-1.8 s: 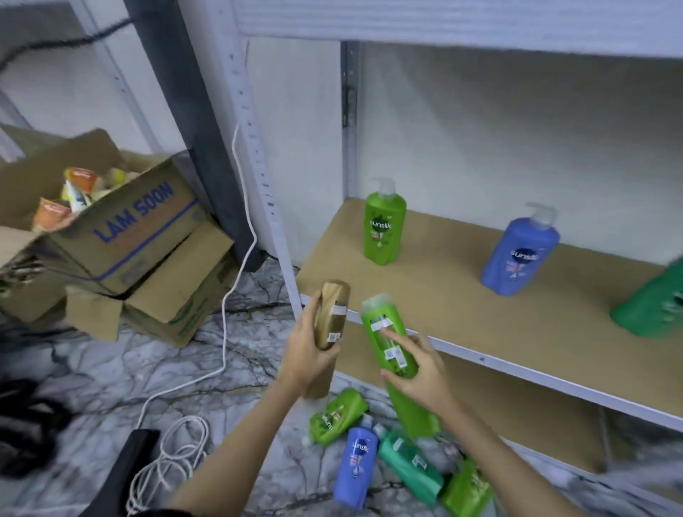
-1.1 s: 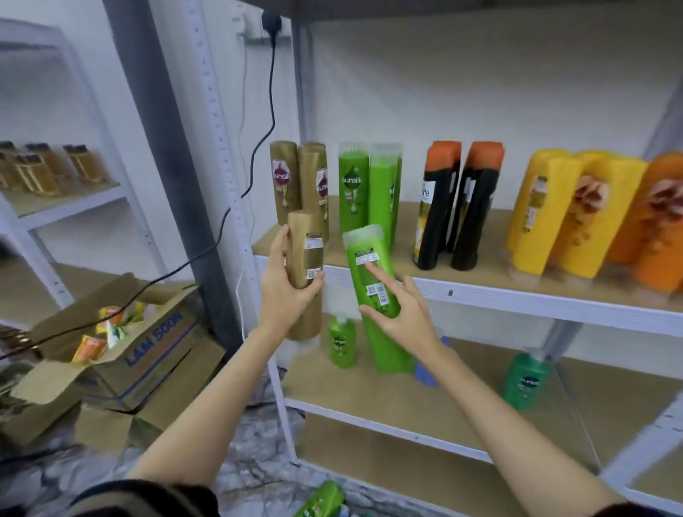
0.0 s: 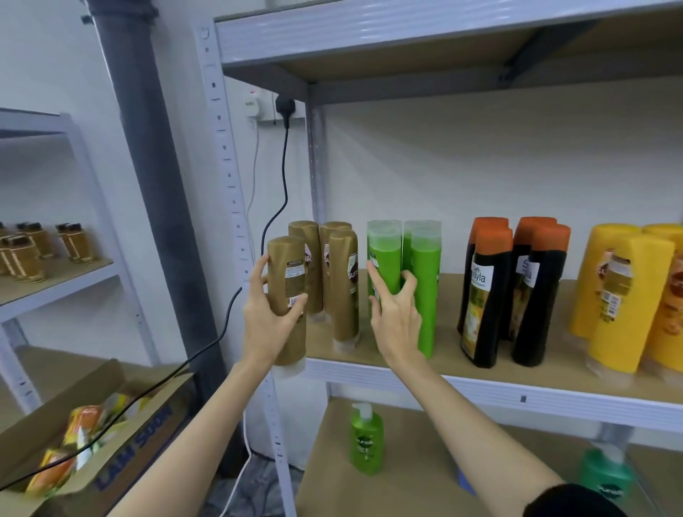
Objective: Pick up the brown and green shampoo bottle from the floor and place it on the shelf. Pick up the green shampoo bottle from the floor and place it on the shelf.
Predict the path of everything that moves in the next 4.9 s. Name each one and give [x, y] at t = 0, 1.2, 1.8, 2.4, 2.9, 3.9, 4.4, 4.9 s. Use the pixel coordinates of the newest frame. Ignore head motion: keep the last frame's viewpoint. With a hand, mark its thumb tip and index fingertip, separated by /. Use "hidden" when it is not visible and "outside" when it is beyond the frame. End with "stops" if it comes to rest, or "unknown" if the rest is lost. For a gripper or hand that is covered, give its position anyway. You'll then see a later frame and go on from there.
brown shampoo bottle: [287, 303] [301, 282] [304, 281] [310, 279] [316, 287] hidden hidden hidden
left hand: [306, 294]/[270, 253] [316, 273]/[279, 235] [318, 295]/[285, 254] [326, 315]/[291, 283] [475, 503]/[466, 486] outside outside outside
right hand: [374, 304]/[366, 265] [358, 361]/[359, 350] [358, 365]/[357, 360] [392, 383]/[383, 360] outside/[549, 490] outside outside outside

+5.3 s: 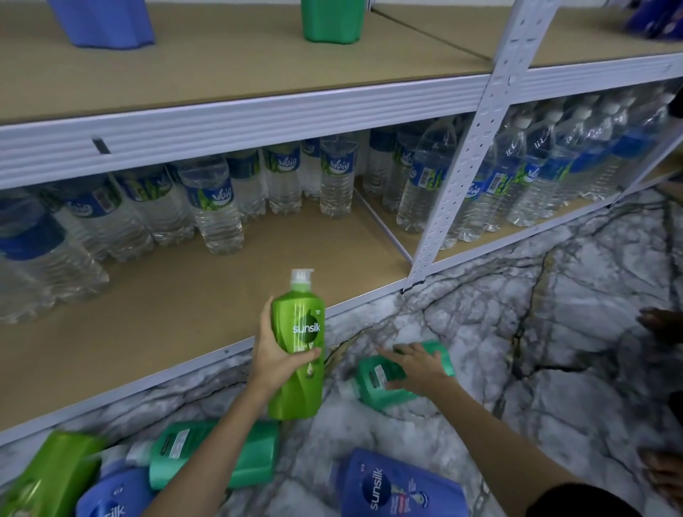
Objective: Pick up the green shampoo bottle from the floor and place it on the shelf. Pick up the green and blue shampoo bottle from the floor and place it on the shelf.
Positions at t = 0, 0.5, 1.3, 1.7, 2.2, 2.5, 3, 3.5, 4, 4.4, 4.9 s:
lime green pump bottle: [298, 353] [293, 342] [181, 118] outside outside outside outside outside outside stops
teal green pump bottle: [401, 375] [398, 424] [399, 213] [365, 47] outside outside outside outside [330, 1] stops
blue pump bottle: [401, 487] [401, 487] [401, 487] [401, 487] [401, 487] [401, 487] [401, 487] [401, 487] [401, 487] [397, 507] [342, 416]
left hand: [322, 356]/[275, 298] [322, 343]/[277, 277] [252, 124]/outside unknown
right hand: [385, 384]/[377, 345] [367, 423]/[382, 375] [371, 173]/[429, 80] outside outside outside outside outside [324, 260]/[315, 231] outside/[366, 433] [326, 425]/[343, 353]

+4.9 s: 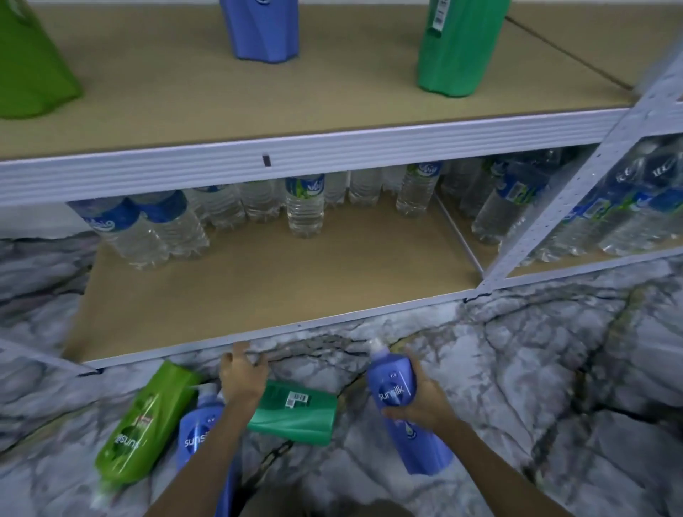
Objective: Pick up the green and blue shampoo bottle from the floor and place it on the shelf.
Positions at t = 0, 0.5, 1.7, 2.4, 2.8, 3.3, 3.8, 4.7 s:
blue pump bottle: [407, 411] [345, 331] [414, 289] outside outside outside stops
teal green pump bottle: [292, 413] [286, 401] [267, 367] hidden hidden hidden outside outside
left hand: [261, 359]/[245, 349] [288, 384]/[246, 358] [316, 326]/[274, 246] outside outside outside outside [449, 94]/[429, 81]
right hand: [384, 413]/[406, 352] [335, 329]/[360, 281] [380, 260]/[440, 174] outside outside outside [483, 128]/[511, 5] outside

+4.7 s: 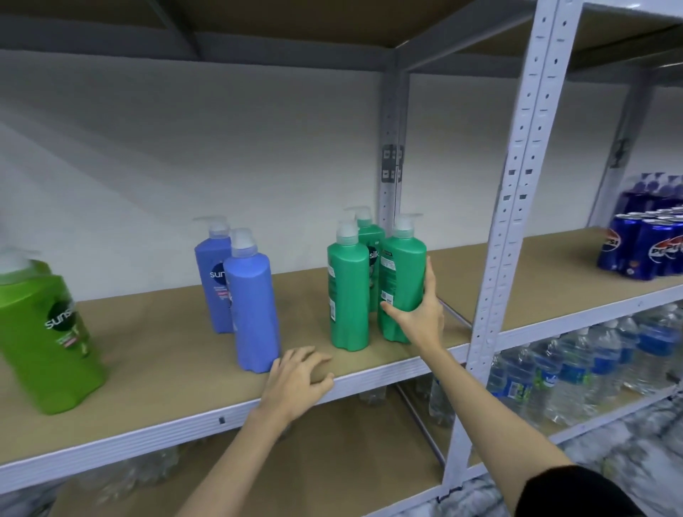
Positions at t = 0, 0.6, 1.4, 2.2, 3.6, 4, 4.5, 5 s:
blue pump bottle: outside outside outside outside outside outside [79, 497] [157, 320]
left hand: [329, 375]/[331, 347] [248, 395]/[253, 382] outside outside outside outside outside outside
right hand: [382, 303]/[427, 256] [322, 342]/[342, 310] outside outside outside/[182, 507] outside/[134, 507] outside/[69, 410] [109, 302]/[165, 250]

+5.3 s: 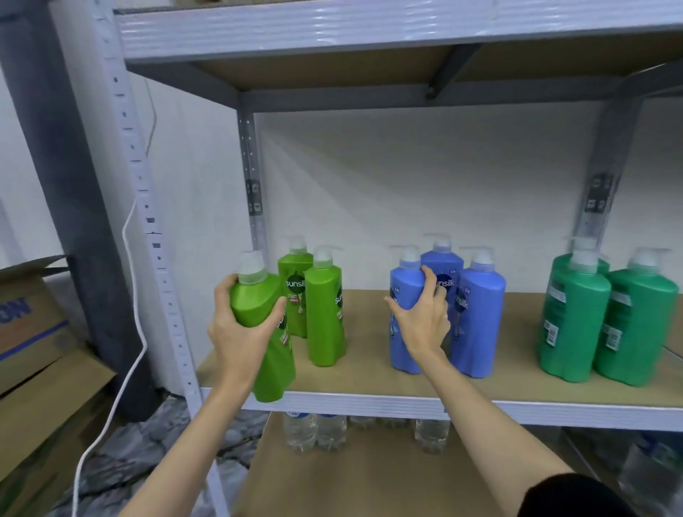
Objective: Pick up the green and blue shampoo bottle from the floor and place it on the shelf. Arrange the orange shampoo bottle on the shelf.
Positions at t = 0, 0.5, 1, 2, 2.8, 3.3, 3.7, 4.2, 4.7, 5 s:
blue pump bottle: [408, 317] [404, 299] stops
lime green pump bottle: [264, 335] [268, 332] [277, 317] [269, 305] stops
left hand: [284, 302]/[245, 276] [286, 299]/[249, 274] [298, 284]/[267, 266] [503, 330]/[490, 320] outside/[630, 7] outside outside outside outside outside
right hand: [386, 297]/[424, 269] [377, 336]/[390, 303] [351, 378]/[350, 355] [514, 360]/[513, 357] outside outside outside outside outside outside

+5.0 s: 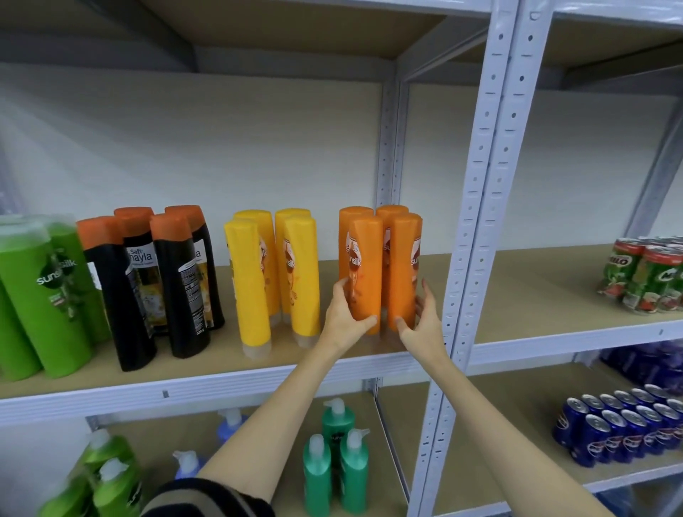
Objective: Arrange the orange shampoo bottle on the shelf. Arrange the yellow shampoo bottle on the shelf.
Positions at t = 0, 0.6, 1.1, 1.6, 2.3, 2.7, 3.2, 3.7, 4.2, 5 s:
left hand: [383, 313]/[351, 275] [377, 307]/[344, 262] [377, 307]/[341, 264] [377, 312]/[344, 265] [378, 316]/[343, 266] [292, 303]/[275, 269] [272, 321]/[224, 270] [258, 327]/[237, 274] [262, 322]/[245, 275] [253, 323]/[239, 272]
right hand: [393, 315]/[421, 279] [387, 317]/[417, 276] [377, 320]/[414, 275] [380, 319]/[416, 274] [380, 318]/[416, 275] [336, 305]/[344, 277] [288, 315]/[305, 267] [282, 320]/[302, 271] [283, 321]/[306, 266] [271, 320]/[301, 258]

